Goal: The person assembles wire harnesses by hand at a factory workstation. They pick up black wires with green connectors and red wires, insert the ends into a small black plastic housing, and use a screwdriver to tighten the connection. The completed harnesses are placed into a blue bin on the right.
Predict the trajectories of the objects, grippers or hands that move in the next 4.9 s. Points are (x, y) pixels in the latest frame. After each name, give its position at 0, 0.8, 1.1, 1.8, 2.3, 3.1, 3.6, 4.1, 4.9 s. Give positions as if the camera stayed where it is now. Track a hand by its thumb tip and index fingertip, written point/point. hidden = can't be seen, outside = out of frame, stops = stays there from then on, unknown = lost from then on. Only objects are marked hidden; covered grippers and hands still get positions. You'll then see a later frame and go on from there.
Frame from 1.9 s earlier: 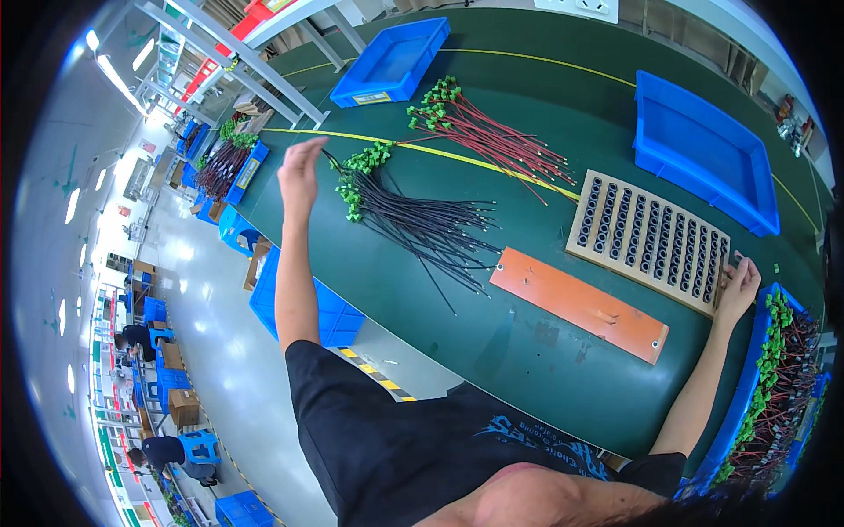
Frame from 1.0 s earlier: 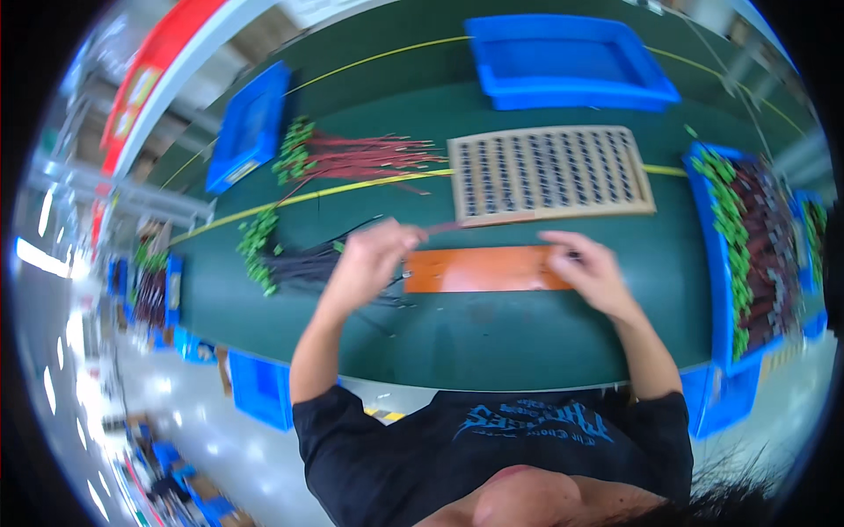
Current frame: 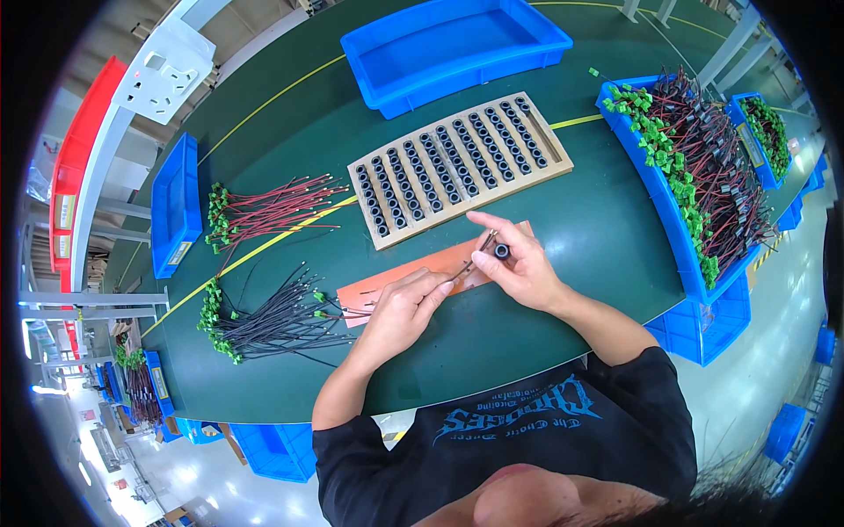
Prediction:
red and black wire pair with green connectors: (454, 277) (455, 271) (459, 273) (485, 253) (477, 258) (457, 266) stops
small black cylindrical sleeve: (501, 250) (504, 234) (484, 258) (454, 270) (420, 272) (406, 284) stops
left hand: (448, 287)/(449, 281) (447, 282)/(447, 280) (454, 282)/(455, 277) (417, 289)/(417, 286) (372, 311)/(367, 287) (360, 296)/(364, 289) (362, 306)/(361, 294) (365, 312)/(362, 302) (363, 312)/(360, 303)
right hand: (484, 252)/(472, 216) (511, 209)/(496, 220) (494, 239)/(466, 228) (469, 250)/(440, 244) (421, 264)/(403, 265) (405, 279)/(393, 282) (405, 277)/(394, 284) (405, 278)/(395, 280) (404, 281)/(400, 287)

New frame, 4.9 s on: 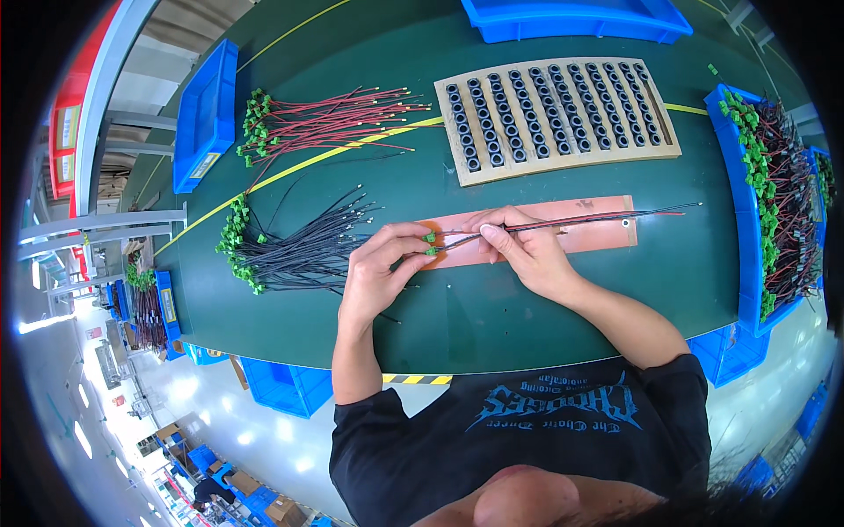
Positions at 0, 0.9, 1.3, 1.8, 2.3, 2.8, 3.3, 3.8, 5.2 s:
red and black wire pair with green connectors: (546, 224) (535, 221) (487, 207) (471, 203) (500, 198) (518, 186) (524, 170) (527, 181) (534, 216)
small black cylindrical sleeve: (487, 233) (489, 238) hidden hidden hidden (528, 218) (533, 197) (532, 197) (545, 206)
left hand: (427, 256)/(426, 245) (433, 251)/(431, 232) (473, 256)/(499, 226) (377, 191)/(379, 161) (483, 175)/(489, 163) (484, 174)/(486, 160) (502, 185)/(502, 174) (506, 196)/(502, 187) (525, 220)/(524, 214)
right hand: (488, 229)/(478, 234) (489, 230)/(477, 231) (480, 232)/(485, 235) (483, 222)/(487, 232) (492, 231)/(490, 227) (527, 222)/(527, 203) (542, 194)/(535, 184) (541, 196)/(535, 185) (547, 199)/(561, 192)

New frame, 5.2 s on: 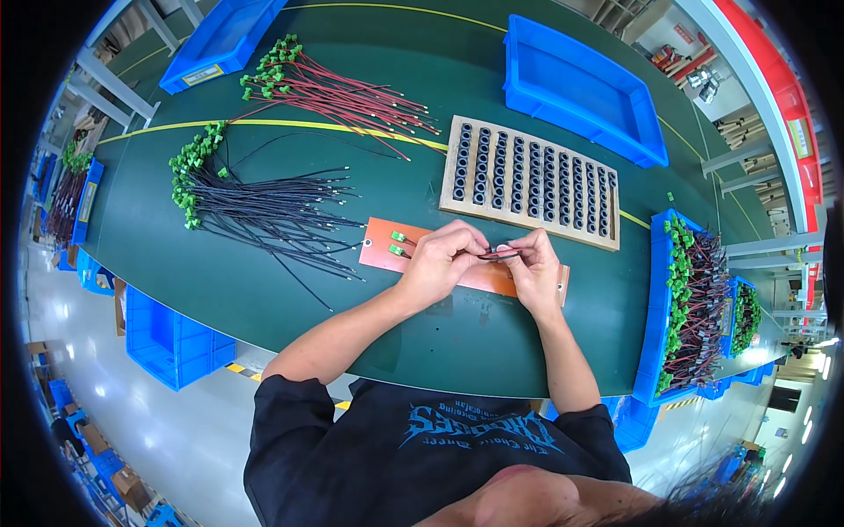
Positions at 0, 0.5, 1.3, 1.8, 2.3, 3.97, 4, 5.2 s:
red and black wire pair with green connectors: (485, 257) (481, 254) (499, 260) (500, 266) (500, 263) (494, 269) stops
small black cylindrical sleeve: (500, 252) (494, 252) (481, 261) (482, 261) (475, 259) (475, 271) stops
left hand: (478, 258)/(479, 252) (485, 258)/(476, 258) (499, 272)/(501, 254) (507, 270)/(509, 267) (503, 269)/(506, 265) (501, 242)/(505, 241) (497, 241)/(500, 239) (472, 278)/(471, 267)
right hand: (501, 247)/(514, 246) (513, 253)/(508, 242) (562, 263)/(556, 260) (532, 266)/(525, 260) (548, 258)/(528, 247) (526, 265)/(525, 267) (526, 266)/(526, 270) (526, 278)/(533, 283)

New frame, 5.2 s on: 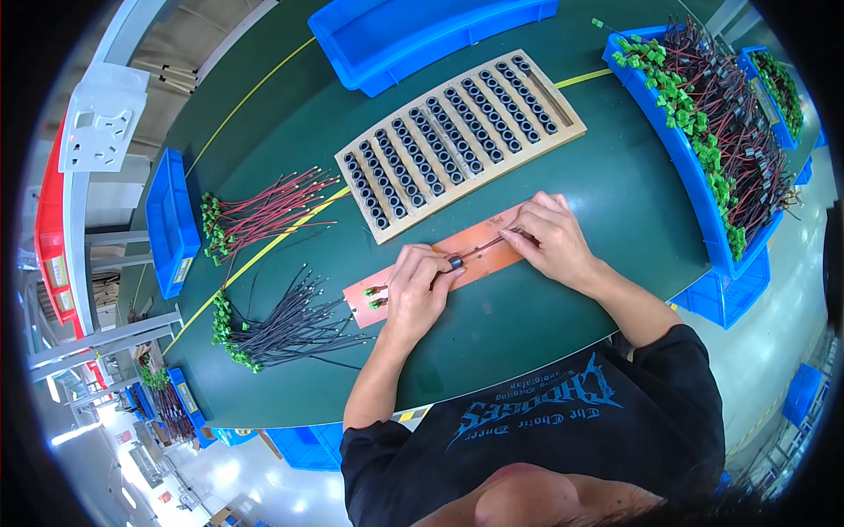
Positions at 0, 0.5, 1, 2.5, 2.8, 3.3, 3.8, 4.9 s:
red and black wire pair with green connectors: (470, 254) (474, 252) (475, 252) (478, 249) (457, 259) (440, 269) (451, 265) (497, 261)
small black cylindrical sleeve: (452, 263) (460, 260) (462, 260) (468, 254) (467, 254) (467, 255) (466, 256) (494, 279)
left hand: (458, 272)/(445, 267) (463, 267)/(454, 264) (465, 264)/(452, 250) (460, 266)/(449, 256) (453, 267)/(445, 263) (447, 271)/(443, 272) (451, 268)/(448, 265) (498, 291)/(507, 269)
right hand: (507, 236)/(519, 234) (507, 234)/(521, 234) (516, 228)/(530, 230) (520, 223)/(537, 224) (489, 260)/(486, 204) (459, 269)/(472, 239) (469, 256)/(482, 231) (500, 219)/(495, 226)

